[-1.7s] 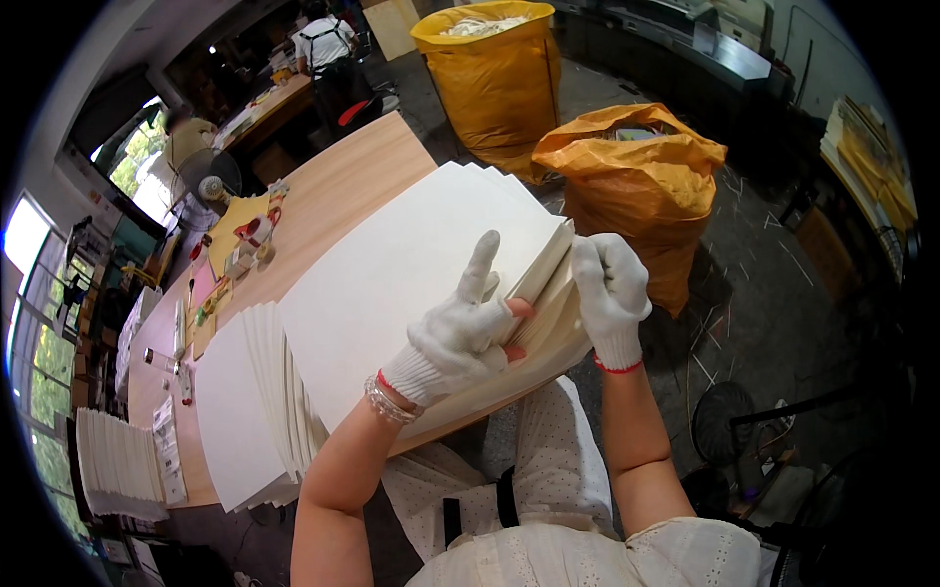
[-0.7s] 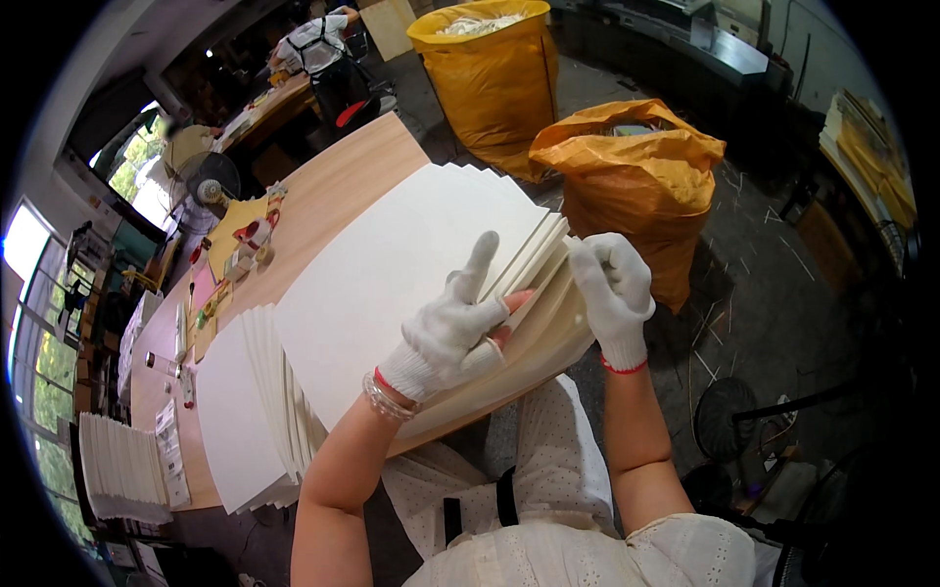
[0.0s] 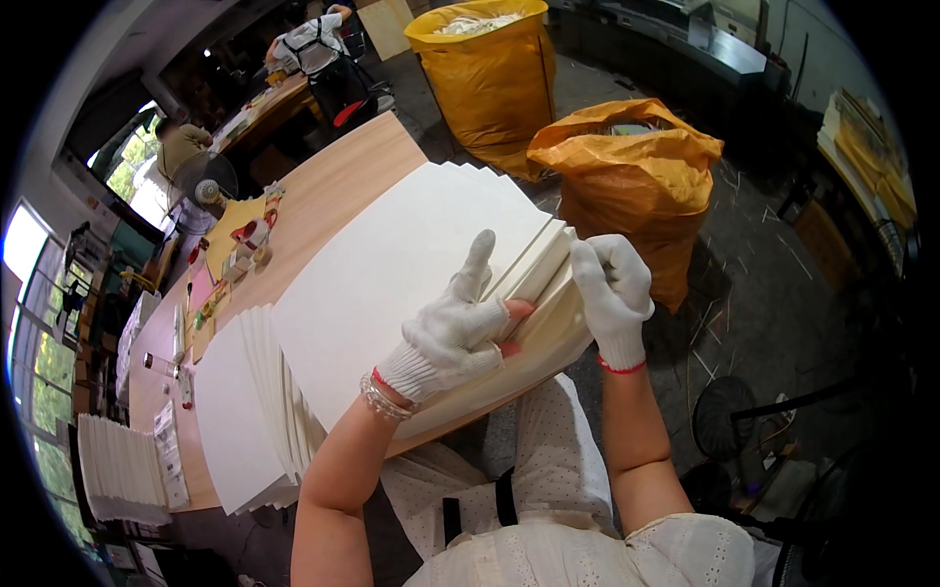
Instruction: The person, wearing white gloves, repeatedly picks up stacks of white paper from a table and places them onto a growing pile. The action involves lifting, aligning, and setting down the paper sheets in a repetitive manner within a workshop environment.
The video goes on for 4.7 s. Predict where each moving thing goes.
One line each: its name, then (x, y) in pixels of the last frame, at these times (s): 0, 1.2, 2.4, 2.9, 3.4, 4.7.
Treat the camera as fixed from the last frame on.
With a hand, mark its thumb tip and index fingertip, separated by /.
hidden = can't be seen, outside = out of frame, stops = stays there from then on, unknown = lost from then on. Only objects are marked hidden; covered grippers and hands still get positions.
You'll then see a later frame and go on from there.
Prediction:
batch of white paper sheets: (407, 286) (408, 284) (408, 284) (419, 275) (406, 258) (207, 395)
left hand: (497, 346)/(518, 314) (502, 349)/(519, 313) (493, 338)/(518, 300) (485, 307)/(455, 241) (393, 305)/(355, 255) (249, 474)/(245, 466)
right hand: (581, 245)/(582, 258) (572, 254)/(575, 255) (620, 245)/(601, 265) (542, 175)/(531, 224) (534, 218)/(524, 204) (540, 187)/(543, 205)

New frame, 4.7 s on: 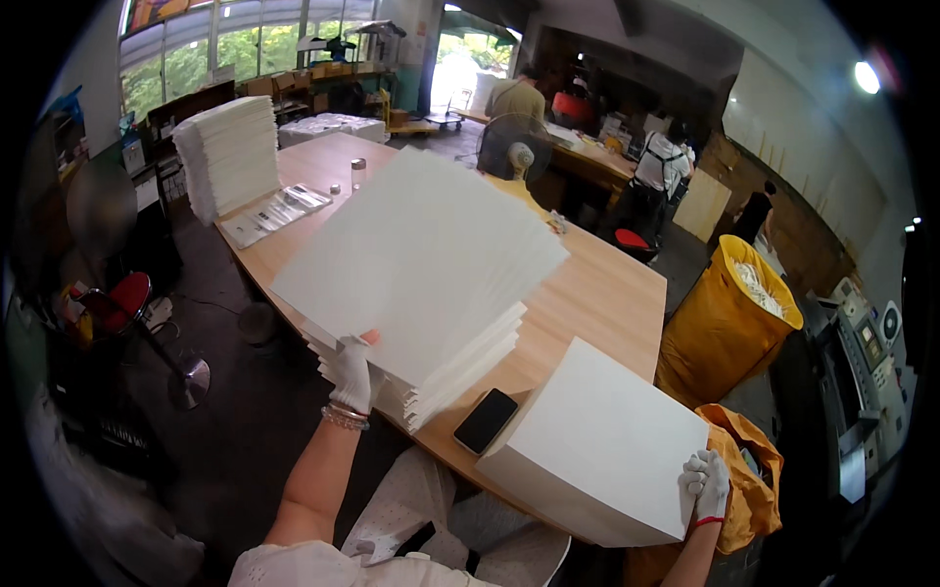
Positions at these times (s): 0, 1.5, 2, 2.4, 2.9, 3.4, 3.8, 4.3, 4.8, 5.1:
batch of white paper sheets: (411, 264) (479, 331) stops
left hand: (366, 339)/(369, 332) (629, 498)/(635, 494) (630, 496)/(634, 486) (630, 501)/(662, 465) (623, 510)/(645, 488) (621, 509)/(647, 490) (626, 496)/(652, 488) (624, 508)/(649, 487) (622, 494)/(643, 494) (629, 505)/(639, 489)
right hand: (717, 449)/(704, 458) (694, 506)/(691, 523) (702, 490)/(714, 479) (713, 483)/(699, 498) (702, 491)/(717, 478) (704, 488)/(716, 478) (706, 485)/(712, 485) (704, 489)/(714, 481) (713, 487)/(708, 493) (710, 488)/(708, 491)

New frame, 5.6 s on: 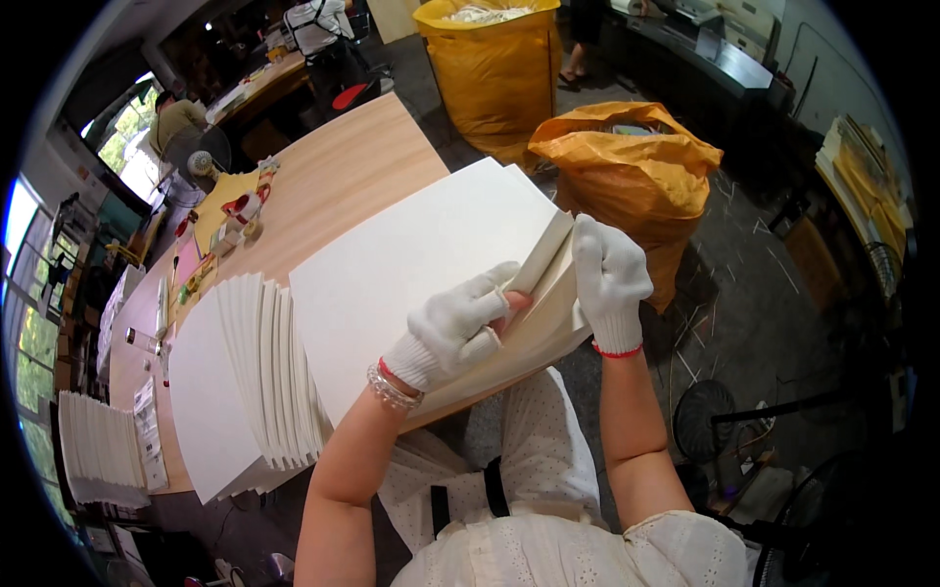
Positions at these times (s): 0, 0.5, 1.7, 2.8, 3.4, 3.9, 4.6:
left hand: (503, 344)/(521, 306) (486, 332)/(521, 307) (493, 331)/(517, 311) (509, 339)/(510, 312) (501, 339)/(521, 301) (497, 335)/(522, 312) (489, 329)/(523, 311)
right hand: (580, 223)/(578, 244) (579, 225)/(584, 257) (581, 235)/(587, 263) (582, 227)/(585, 260) (581, 231)/(587, 264) (581, 232)/(588, 267) (579, 242)/(591, 270)

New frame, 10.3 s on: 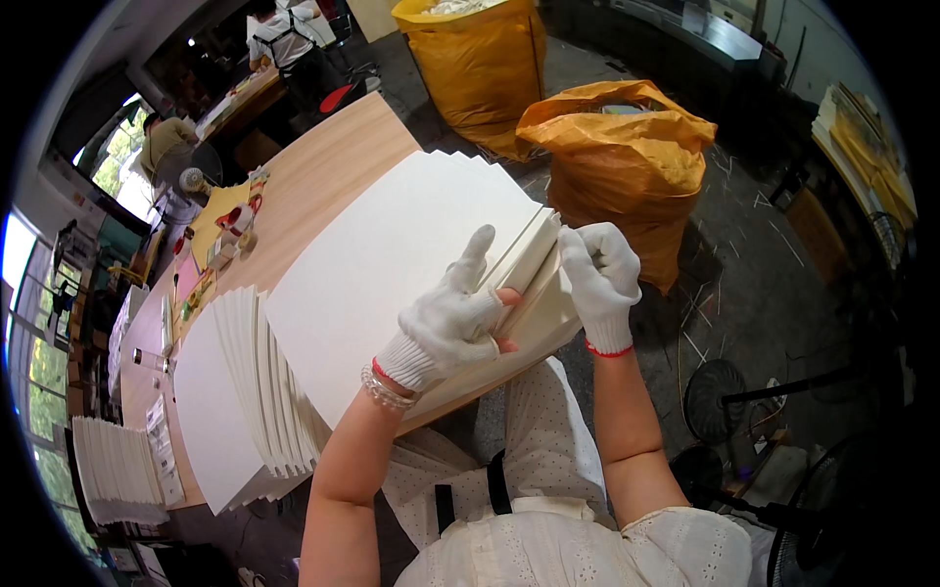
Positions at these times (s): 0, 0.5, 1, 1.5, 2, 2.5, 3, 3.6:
batch of white paper sheets: (399, 279) (400, 277) (412, 266) (412, 256) (415, 266) (307, 351) (211, 388) (232, 386)
left hand: (486, 332)/(508, 304) (492, 330)/(513, 283) (477, 294)/(444, 224) (446, 298)/(408, 241) (346, 382)/(346, 355) (311, 472)/(307, 459) (224, 461)/(224, 454) (261, 488)/(231, 492)
right hand: (565, 233)/(572, 252) (591, 234)/(586, 250) (533, 160)/(517, 213) (520, 205)/(514, 196) (544, 194)/(526, 190) (529, 178)/(529, 198) (537, 181)/(534, 198) (572, 180)/(556, 179)

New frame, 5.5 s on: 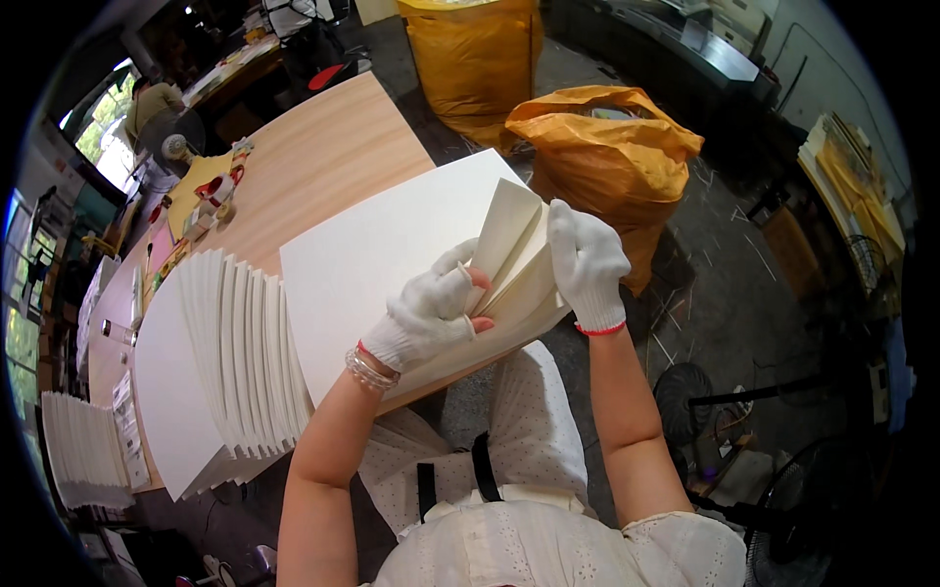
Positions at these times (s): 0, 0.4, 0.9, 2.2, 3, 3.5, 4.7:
left hand: (488, 326)/(487, 287) (477, 327)/(491, 289) (471, 314)/(491, 281) (489, 321)/(483, 285) (485, 321)/(495, 282) (470, 312)/(495, 284) (464, 304)/(498, 279)
right hand: (552, 214)/(550, 223) (552, 209)/(554, 237) (553, 209)/(557, 243) (558, 212)/(559, 241) (556, 212)/(557, 238) (556, 208)/(558, 241) (556, 222)/(566, 251)

